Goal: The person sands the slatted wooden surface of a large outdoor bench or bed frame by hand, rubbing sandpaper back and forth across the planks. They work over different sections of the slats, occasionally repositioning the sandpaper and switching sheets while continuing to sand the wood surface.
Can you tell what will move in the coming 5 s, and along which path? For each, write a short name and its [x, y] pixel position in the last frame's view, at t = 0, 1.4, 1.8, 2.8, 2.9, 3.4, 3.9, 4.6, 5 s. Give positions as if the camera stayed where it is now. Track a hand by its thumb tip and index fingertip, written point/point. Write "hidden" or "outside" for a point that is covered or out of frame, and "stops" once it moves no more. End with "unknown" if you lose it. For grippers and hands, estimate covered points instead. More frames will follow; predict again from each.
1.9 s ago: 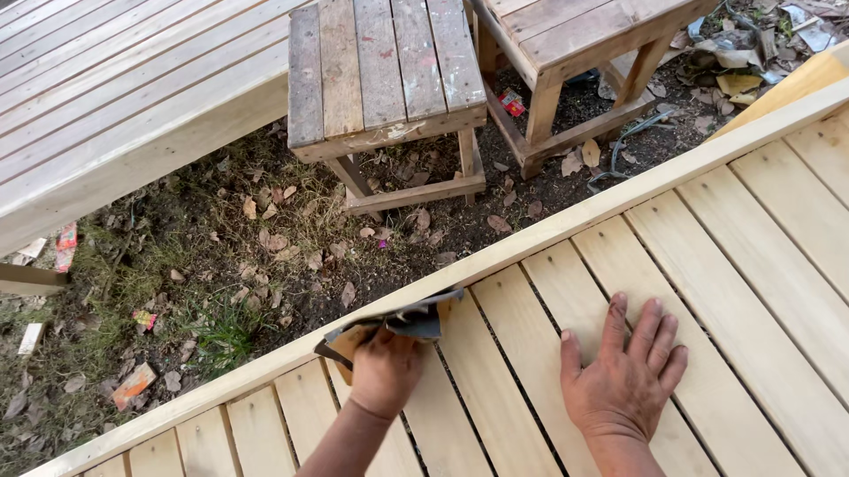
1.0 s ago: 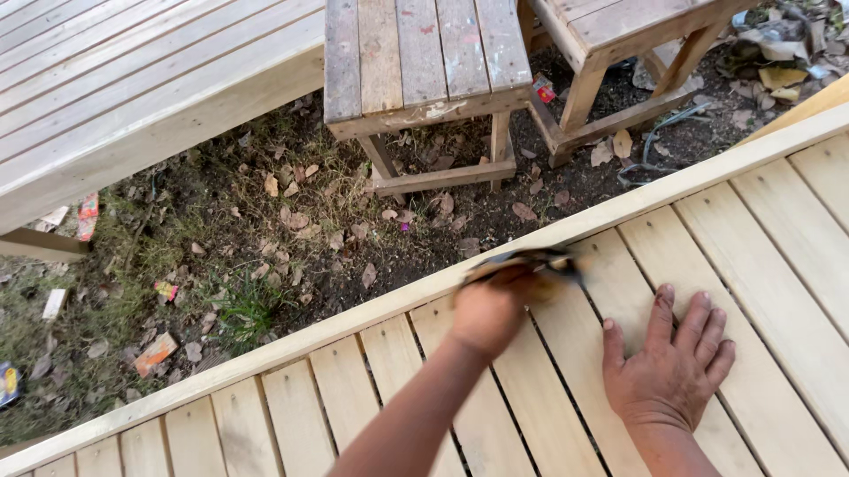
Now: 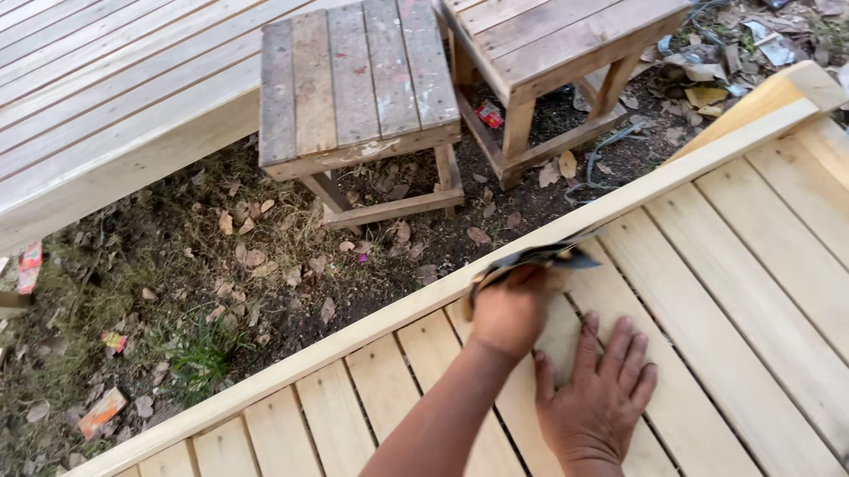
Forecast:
folded sandpaper sheet, yellow and black: [528, 264] [549, 237] [657, 183] [719, 176] [730, 165] [747, 198] [784, 201] [736, 224] [705, 201]
left hand: [534, 296]/[541, 282] [568, 263]/[574, 252] [657, 216]/[663, 213] [720, 205]/[736, 197] [730, 204]/[746, 191] [753, 238]/[765, 233] [781, 254]/[803, 200] [773, 281]/[802, 229] [726, 255]/[767, 215]
right hand: [543, 355]/[596, 315] [727, 323]/[802, 303] [723, 332]/[799, 313] [729, 342]/[805, 328] [730, 345]/[807, 329] [738, 334]/[819, 316] outside outside outside

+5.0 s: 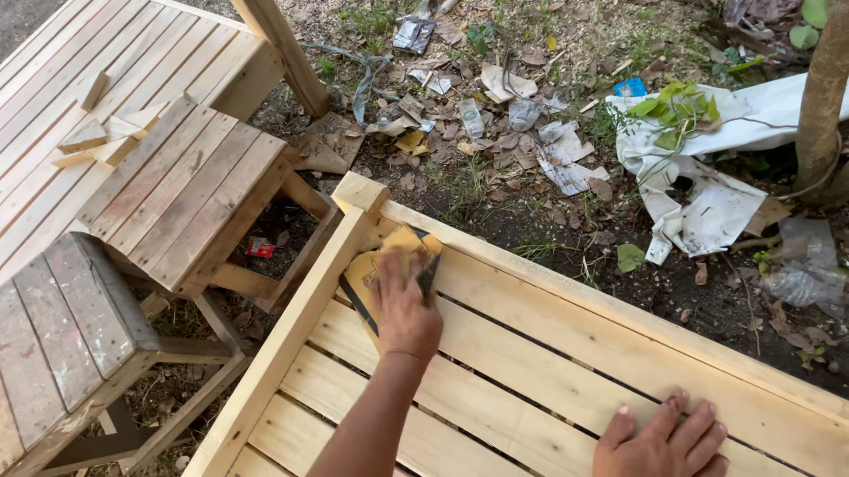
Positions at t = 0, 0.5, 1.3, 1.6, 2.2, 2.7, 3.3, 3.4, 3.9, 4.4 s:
folded sandpaper sheet, yellow and black: [390, 272] [413, 280] [555, 368] [374, 289] [460, 248] [514, 265] [447, 235] [429, 233] [442, 241] [502, 262]
left hand: [431, 300]/[435, 256] [440, 312]/[449, 265] [557, 405]/[579, 355] [414, 312]/[412, 276] [481, 281]/[503, 253] [514, 310]/[538, 269] [471, 264]/[479, 242] [461, 260]/[461, 229] [468, 282]/[486, 246] [512, 297]/[528, 263]
right hand: [625, 413]/[674, 407] [627, 415]/[682, 406] [630, 392]/[686, 386] [631, 400]/[676, 392] [617, 407]/[672, 395] [615, 405]/[669, 393] [619, 408]/[665, 403] [620, 408]/[666, 404] [614, 411]/[669, 398] [610, 413]/[664, 403]

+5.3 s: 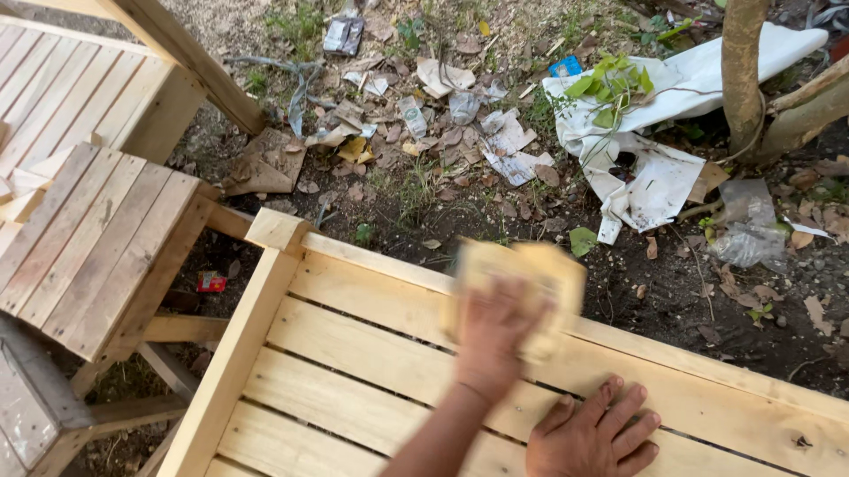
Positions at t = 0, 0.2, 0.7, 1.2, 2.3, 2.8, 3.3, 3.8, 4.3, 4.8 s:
folded sandpaper sheet, yellow and black: [517, 291] [523, 291] [543, 323] [398, 256] [412, 251] [458, 275] [495, 294] [463, 283] [440, 271] [460, 270]
left hand: [518, 339]/[553, 295] [515, 334]/[559, 302] [521, 370]/[570, 351] [406, 304]/[422, 261] [412, 300]/[441, 254] [586, 342]/[562, 338] [486, 313]/[507, 317] [458, 290]/[443, 293] [432, 279]/[420, 282] [452, 278]/[441, 285]
right hand: [569, 398]/[617, 380] [566, 400]/[616, 381] [563, 395]/[617, 378] [554, 397]/[606, 373] [572, 395]/[618, 371] [605, 377]/[683, 399] [604, 374]/[684, 393] [611, 374]/[687, 390] stops

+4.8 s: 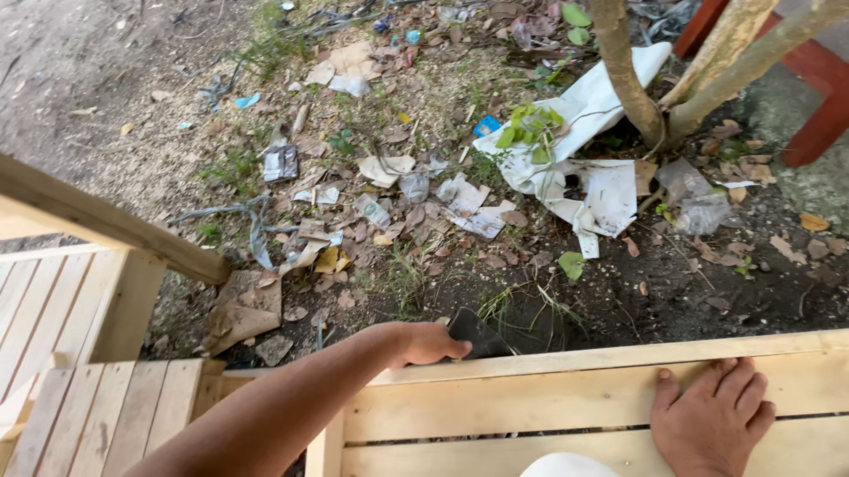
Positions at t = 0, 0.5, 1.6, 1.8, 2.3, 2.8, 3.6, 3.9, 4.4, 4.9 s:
folded sandpaper sheet, yellow and black: [480, 338] [467, 316] [351, 302] [344, 330] [331, 336] [335, 330] [541, 317] [542, 326] [564, 316] [524, 324]
left hand: [478, 349]/[468, 360] [455, 314]/[451, 322] [349, 322]/[354, 319] [364, 358]/[354, 326] [341, 362]/[348, 359] [366, 357]/[363, 328] [558, 356]/[581, 325] [547, 377]/[581, 349] [572, 358]/[605, 323] [526, 363]/[567, 332]
right hand: [665, 375]/[733, 360] [588, 336]/[614, 318] [464, 387]/[464, 353] [460, 388]/[460, 353] [455, 380]/[461, 356] [456, 377]/[461, 355] [643, 318]/[633, 308] [753, 408]/[772, 393] outside/[757, 450] outside

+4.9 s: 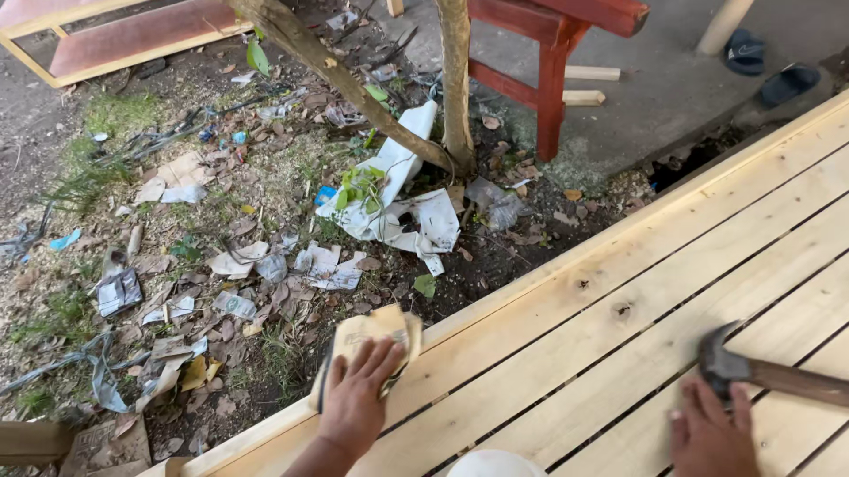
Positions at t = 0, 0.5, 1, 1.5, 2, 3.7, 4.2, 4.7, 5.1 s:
folded sandpaper sheet, yellow and black: [369, 351] [429, 323] [412, 327] [470, 367] [568, 299] [395, 383] [421, 378] [407, 400] [286, 472]
claw hammer with wooden handle: [763, 372] outside stops
left hand: [382, 385]/[405, 343] [433, 365]/[460, 323] [425, 363]/[440, 321] [469, 413]/[500, 387] [567, 332]/[590, 308] [394, 427]/[419, 387] [442, 422]/[455, 379] [424, 446]/[446, 400] outside/[343, 445]
right hand: [678, 410]/[690, 382] [634, 399]/[655, 367] [632, 390]/[658, 360] [636, 402]/[649, 362] [662, 378]/[691, 352] [687, 402]/[723, 375] [645, 416]/[673, 382] unknown

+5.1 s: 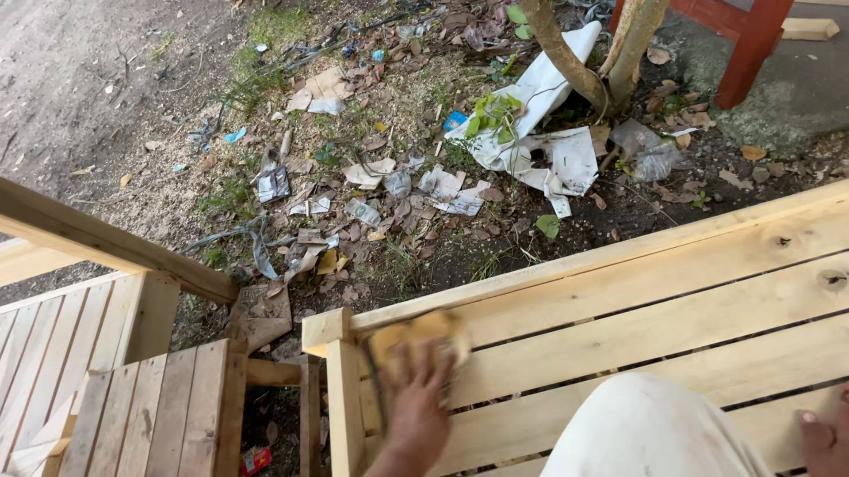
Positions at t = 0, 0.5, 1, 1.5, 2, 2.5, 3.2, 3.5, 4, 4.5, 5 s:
folded sandpaper sheet, yellow and black: [414, 358] [674, 280] [723, 326] outside outside outside outside outside outside outside outside
left hand: [448, 403]/[465, 349] [683, 328]/[716, 303] [708, 373]/[753, 365] outside outside outside outside outside outside outside outside
right hand: [795, 390]/[834, 364] [771, 418]/[826, 394] outside outside outside outside outside outside outside outside outside

